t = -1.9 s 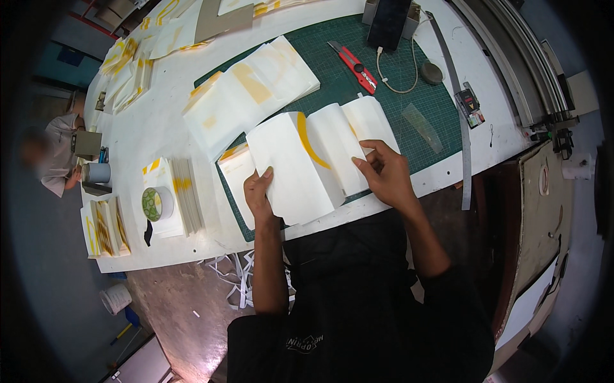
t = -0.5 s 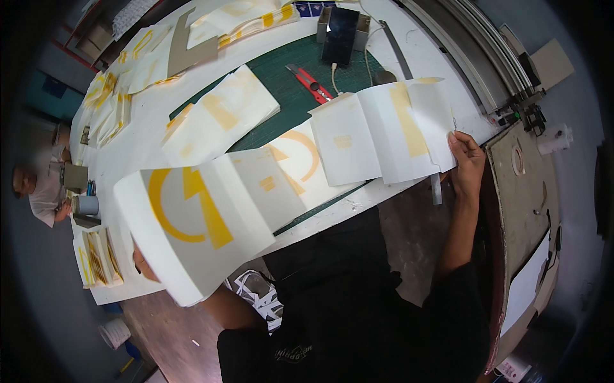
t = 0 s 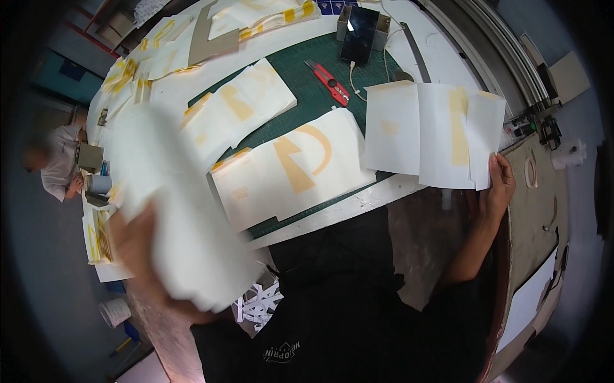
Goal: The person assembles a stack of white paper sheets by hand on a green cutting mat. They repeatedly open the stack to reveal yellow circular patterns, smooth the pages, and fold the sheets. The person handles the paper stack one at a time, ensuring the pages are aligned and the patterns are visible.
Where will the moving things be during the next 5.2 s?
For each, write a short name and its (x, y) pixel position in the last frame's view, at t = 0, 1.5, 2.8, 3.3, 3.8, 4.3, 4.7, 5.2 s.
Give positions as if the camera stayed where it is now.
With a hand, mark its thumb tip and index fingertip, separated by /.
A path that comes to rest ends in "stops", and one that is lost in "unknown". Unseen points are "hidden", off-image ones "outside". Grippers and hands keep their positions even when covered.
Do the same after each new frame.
stack of white sheets with yellow circular print: (187, 211) (238, 198) stops
single creased white sheet with yellow print: (432, 134) (299, 173) (278, 186) (281, 180) (274, 185) (294, 176) (305, 171) (305, 173)
left hand: (181, 206)/(162, 201) (260, 206)/(248, 190) (228, 225)/(221, 227) (237, 216)/(232, 222) (227, 217)/(219, 218) (295, 214)/(287, 200) (310, 194)/(292, 161) unknown
right hand: (492, 157)/(491, 151) (346, 165)/(348, 162) (339, 176)/(348, 166) stops

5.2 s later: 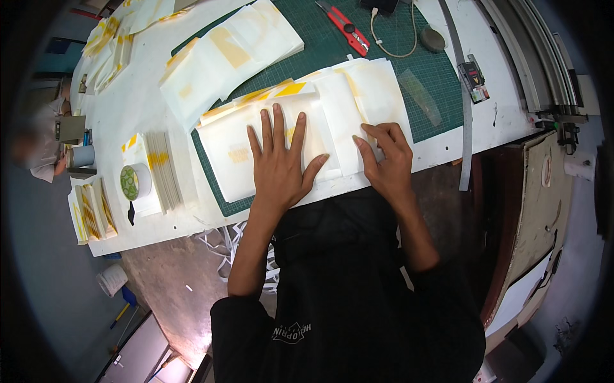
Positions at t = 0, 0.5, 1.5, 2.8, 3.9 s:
right hand: (361, 141)/(366, 127) (358, 145)/(365, 127) (369, 150)/(362, 131) (357, 155)/(360, 132) (353, 141)/(369, 128)

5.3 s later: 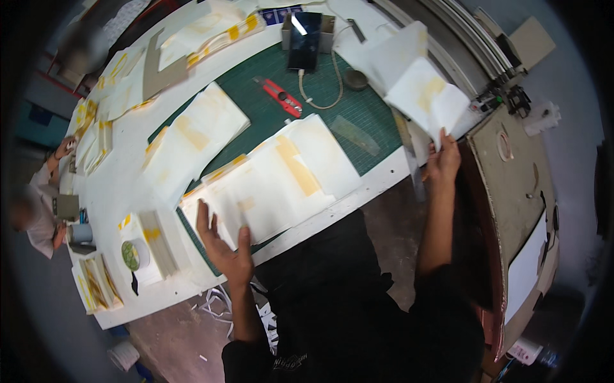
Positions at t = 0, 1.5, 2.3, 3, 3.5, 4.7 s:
stack of white sheets with yellow circular print: (269, 182) (266, 183) (264, 185) (263, 188) (252, 197) (262, 198)
left hand: (244, 226)/(202, 206) (290, 211)/(276, 196) (275, 194)/(277, 192) (270, 197)/(270, 183) (295, 206)/(259, 173) (235, 215)/(226, 216)
right hand: (441, 130)/(442, 128) (330, 177)/(346, 175) (302, 228)/(287, 202) (322, 186)/(339, 167) (336, 170)/(344, 158) (340, 162)/(343, 155)

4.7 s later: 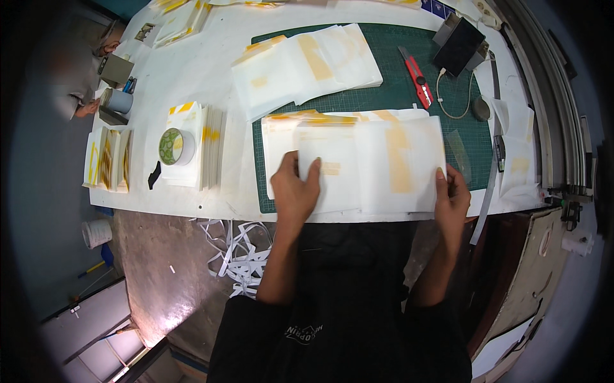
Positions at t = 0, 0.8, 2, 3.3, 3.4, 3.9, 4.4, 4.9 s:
stack of white sheets with yellow circular print: (365, 163) (350, 156) (364, 158) (359, 156) (361, 156) (358, 149) stops
left hand: (316, 161)/(304, 156) (284, 159)/(257, 149) (385, 121)/(374, 104) (377, 122)/(373, 104) (377, 121)/(373, 103) (261, 145)/(249, 135) (273, 152)/(255, 142) (279, 145)/(259, 134)
right hand: (439, 170)/(441, 165) (413, 163)/(432, 154) (370, 222)/(377, 205) (346, 214)/(353, 199) (345, 215)/(353, 200) (422, 177)/(437, 166) (420, 178)/(437, 169) (402, 168)/(421, 161)

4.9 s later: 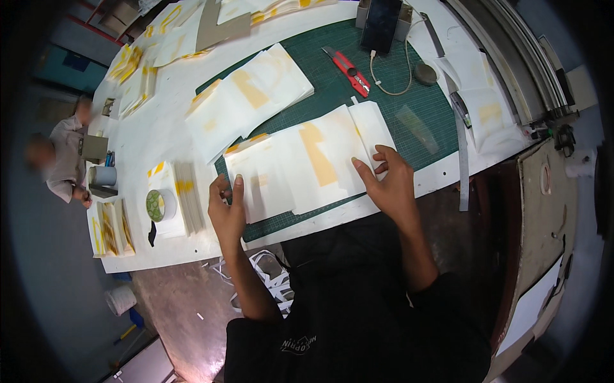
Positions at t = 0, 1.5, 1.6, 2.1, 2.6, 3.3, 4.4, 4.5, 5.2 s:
left hand: (241, 179)/(224, 175) (287, 162)/(256, 138) (286, 163)/(256, 138) (285, 163)/(279, 143) (284, 164)/(282, 146) (287, 164)/(289, 152) (292, 170)/(295, 160) (292, 172)/(294, 162) (288, 168)/(263, 142)
right hand: (356, 163)/(377, 149) (287, 227)/(298, 187) (291, 227)/(298, 189) (422, 83)/(429, 73) (417, 80)/(421, 75) (376, 169)/(392, 160) (350, 178)/(365, 158) (354, 173)/(368, 153) (373, 171)/(389, 160)

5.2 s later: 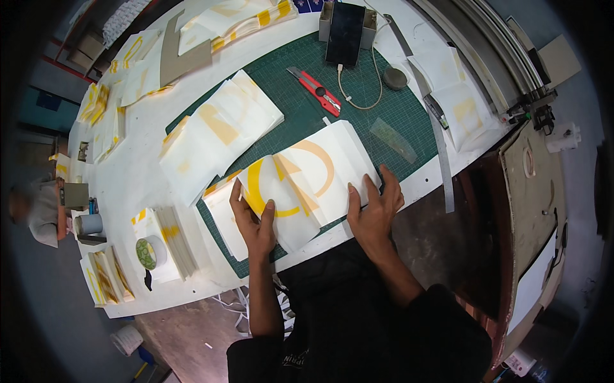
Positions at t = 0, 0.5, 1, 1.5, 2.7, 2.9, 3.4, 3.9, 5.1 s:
left hand: (270, 202)/(240, 179) (268, 204)/(245, 178) (271, 206)/(271, 192) (277, 204)/(270, 204) (272, 205)/(261, 204) (272, 204)/(262, 205) (273, 204)/(262, 204) (275, 204)/(264, 204) (262, 204)/(255, 192)
right hand: (354, 190)/(369, 177) (357, 188)/(375, 177) (319, 219)/(339, 185) (313, 244)/(322, 217) (366, 185)/(389, 168) (371, 178)/(385, 167) (363, 186)/(366, 184) (354, 190)/(361, 180) (322, 192)/(339, 167)

